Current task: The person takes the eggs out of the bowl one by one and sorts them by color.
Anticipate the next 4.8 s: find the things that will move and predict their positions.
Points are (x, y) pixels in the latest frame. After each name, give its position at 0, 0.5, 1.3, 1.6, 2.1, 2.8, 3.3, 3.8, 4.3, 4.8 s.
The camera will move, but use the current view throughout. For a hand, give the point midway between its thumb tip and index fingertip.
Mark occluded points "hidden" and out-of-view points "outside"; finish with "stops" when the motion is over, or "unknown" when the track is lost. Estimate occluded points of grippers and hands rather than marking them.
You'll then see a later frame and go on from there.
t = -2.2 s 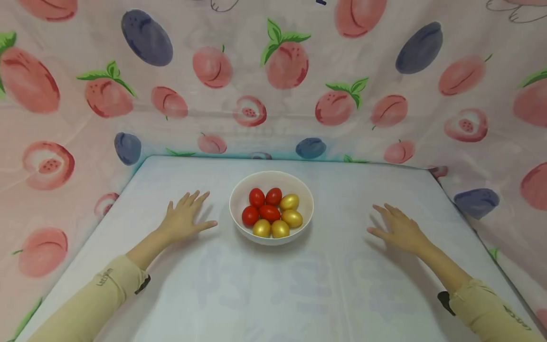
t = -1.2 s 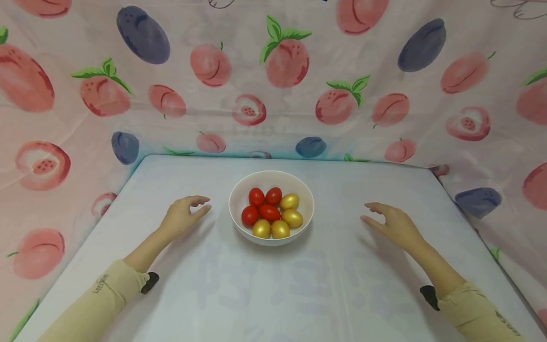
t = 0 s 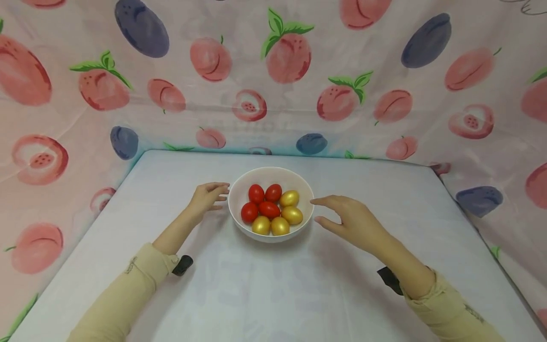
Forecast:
right hand: (314, 211) (290, 201) (274, 184) (266, 187) (257, 193) (252, 195) (256, 201) (254, 200) (256, 197) (258, 198)

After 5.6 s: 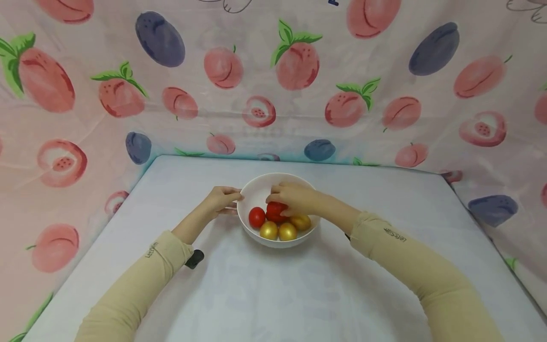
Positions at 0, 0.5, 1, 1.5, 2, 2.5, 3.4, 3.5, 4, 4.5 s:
red egg: (277, 208) (286, 204) (300, 203) (314, 200) (329, 198) (338, 202) (335, 207) stops
right hand: (276, 212) (285, 210) (297, 207) (310, 202) (326, 198) (338, 199) (333, 201) stops

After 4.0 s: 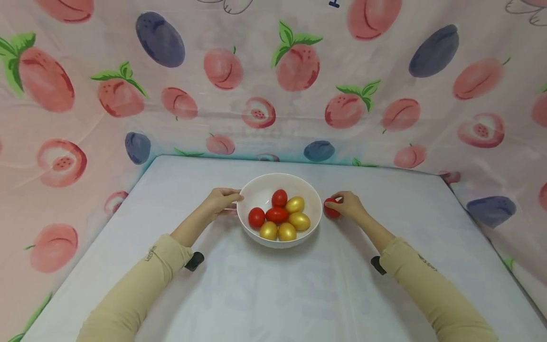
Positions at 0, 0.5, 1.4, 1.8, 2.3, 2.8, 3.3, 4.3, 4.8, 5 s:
right hand: (330, 201) (330, 200) (338, 192) (336, 188) (326, 184) (310, 181) (293, 177) (279, 184) (278, 191) (277, 193)

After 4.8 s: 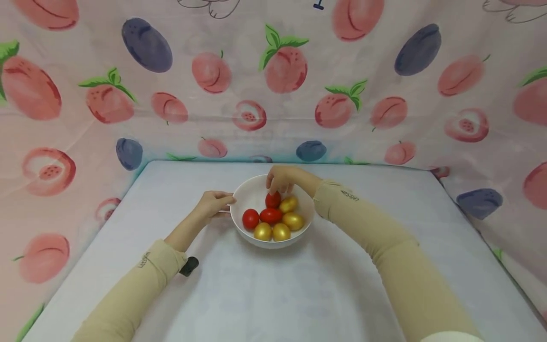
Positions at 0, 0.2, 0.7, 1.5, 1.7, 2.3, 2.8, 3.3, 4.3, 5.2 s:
red egg: (273, 199) (271, 200) (267, 202) (263, 203) (263, 200) (265, 199) (266, 199) (267, 196) (281, 204) (309, 210)
right hand: (270, 192) (270, 194) (270, 200) (263, 204) (263, 204) (262, 200) (263, 199) (264, 197) (278, 204) (307, 207)

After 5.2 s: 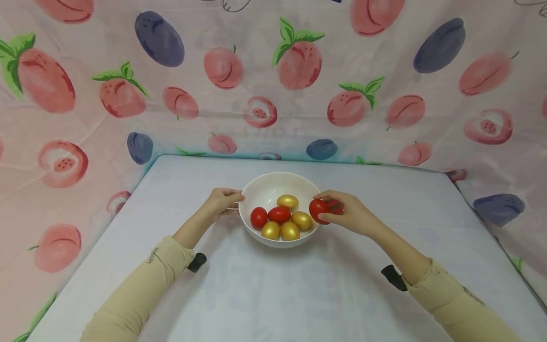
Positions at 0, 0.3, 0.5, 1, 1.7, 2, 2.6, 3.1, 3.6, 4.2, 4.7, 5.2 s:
red egg: (320, 211) (332, 214) (339, 215) (353, 214) (359, 211) (359, 208) (356, 207) (354, 208) stops
right hand: (317, 208) (329, 210) (336, 211) (352, 208) (356, 205) (356, 202) (352, 201) (351, 203) (352, 201) (353, 199) (358, 198) (353, 191)

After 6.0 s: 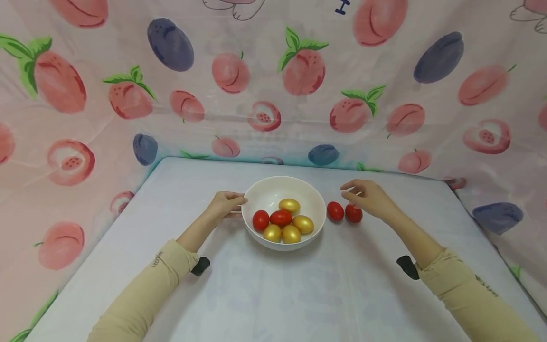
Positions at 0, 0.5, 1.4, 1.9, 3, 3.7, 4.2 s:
right hand: (342, 192) (323, 192) (293, 192) (277, 195) (277, 220) (277, 216) (277, 214)

